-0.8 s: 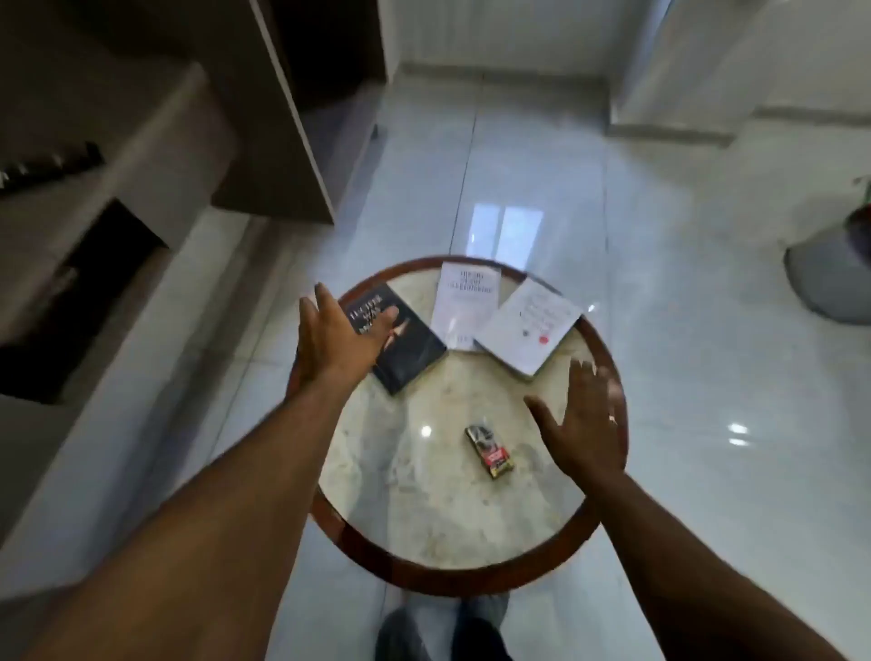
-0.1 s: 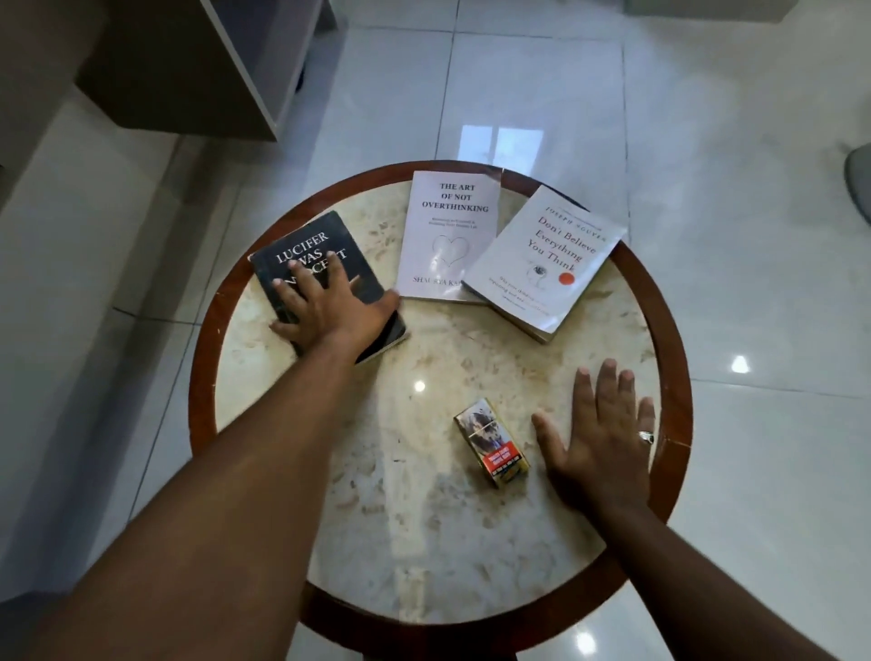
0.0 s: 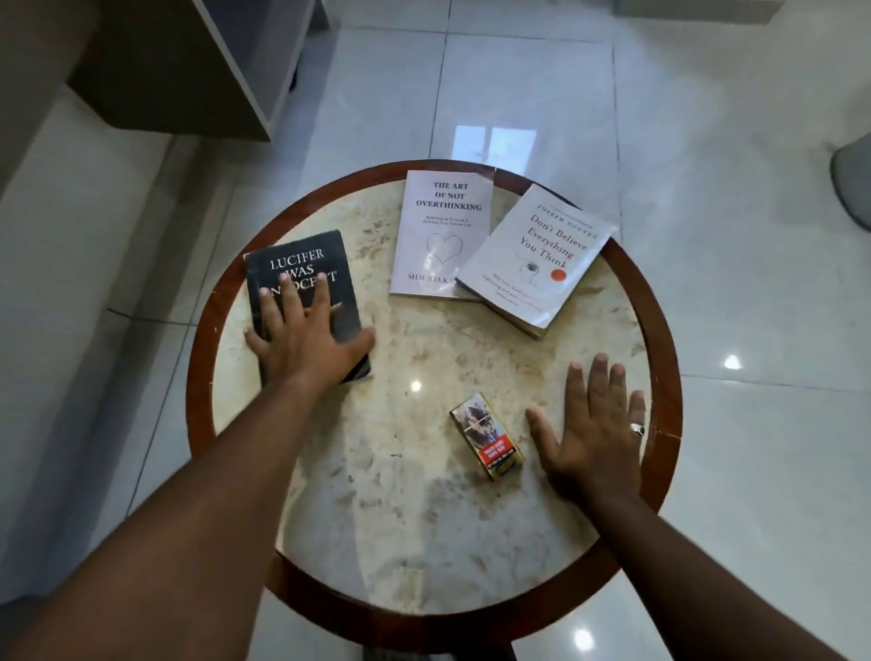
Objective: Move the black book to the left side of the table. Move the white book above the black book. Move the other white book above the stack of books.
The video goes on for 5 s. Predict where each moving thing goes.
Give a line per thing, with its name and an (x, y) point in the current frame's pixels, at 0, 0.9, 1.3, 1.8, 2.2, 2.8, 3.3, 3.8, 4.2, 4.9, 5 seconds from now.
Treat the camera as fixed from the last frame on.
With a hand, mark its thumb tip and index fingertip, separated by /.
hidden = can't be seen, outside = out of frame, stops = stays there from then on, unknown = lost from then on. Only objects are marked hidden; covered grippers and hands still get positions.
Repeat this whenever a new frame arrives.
white book "The Art of Not Overthinking": (442, 233) (446, 232) (423, 218) (410, 218) (408, 240) (299, 331) (282, 363) (299, 366) stops
white book "Don't Believe Everything You Think": (535, 256) (535, 256) (535, 256) (535, 256) (535, 256) (535, 256) (535, 256) (535, 256) (536, 251) (417, 263) (344, 271)
left hand: (374, 326)/(319, 272) (466, 233)/(462, 213) (426, 213)/(417, 190) (462, 223)/(394, 181) (455, 249)/(376, 180) (352, 312)/(264, 266) (341, 346)/(262, 302) (364, 336)/(277, 286) (562, 310)/(508, 226) (459, 303)/(373, 212) (391, 305)/(291, 229)

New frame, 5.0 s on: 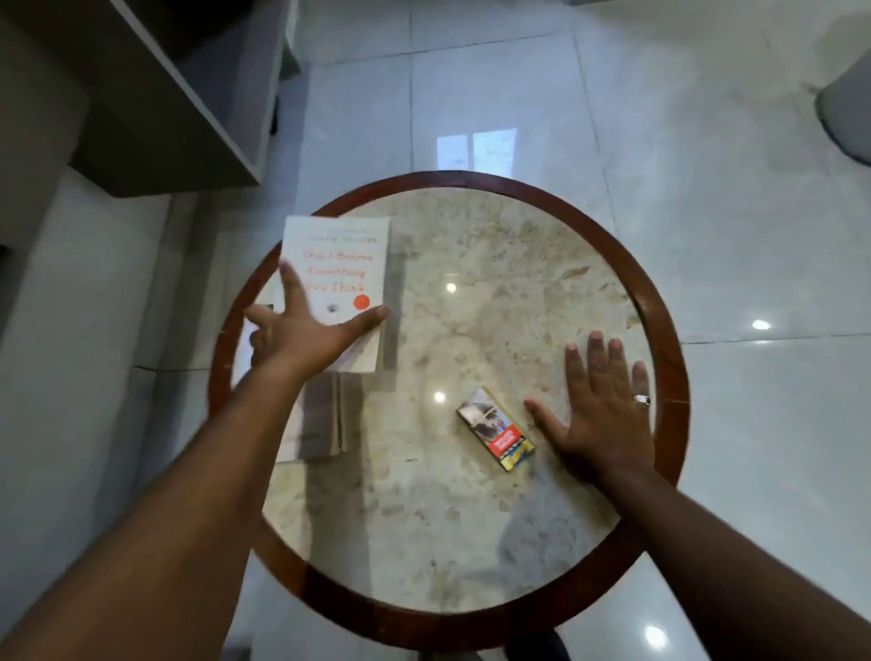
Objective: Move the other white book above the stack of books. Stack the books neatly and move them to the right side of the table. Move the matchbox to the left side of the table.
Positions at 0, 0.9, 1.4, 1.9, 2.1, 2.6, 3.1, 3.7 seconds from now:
black book "Lucifer Was Innocent": (280, 343) (280, 343) (332, 292) (359, 233) (366, 230) (437, 224) (488, 233) (490, 288)
white book "The Art of Not Overthinking": (302, 416) (302, 416) (296, 335) (266, 295) (300, 286) hidden hidden hidden
white book "Don't Believe Everything You Think": (333, 292) (282, 378) (308, 378) (376, 301) (385, 302) (506, 271) (548, 291) (549, 287)
left hand: (381, 316)/(280, 261) (313, 379)/(222, 374) (273, 331)/(280, 352) (318, 261)/(315, 259) (332, 274)/(324, 271) (454, 247)/(454, 263) (498, 261)/(494, 289) (508, 472)/(457, 407)
right hand: (534, 400)/(576, 345) (525, 373)/(568, 345) (314, 315)/(350, 341) (401, 258)/(415, 249) (416, 274)/(422, 266) (533, 205)/(520, 238) (576, 235)/(580, 267) (548, 460)/(577, 413)

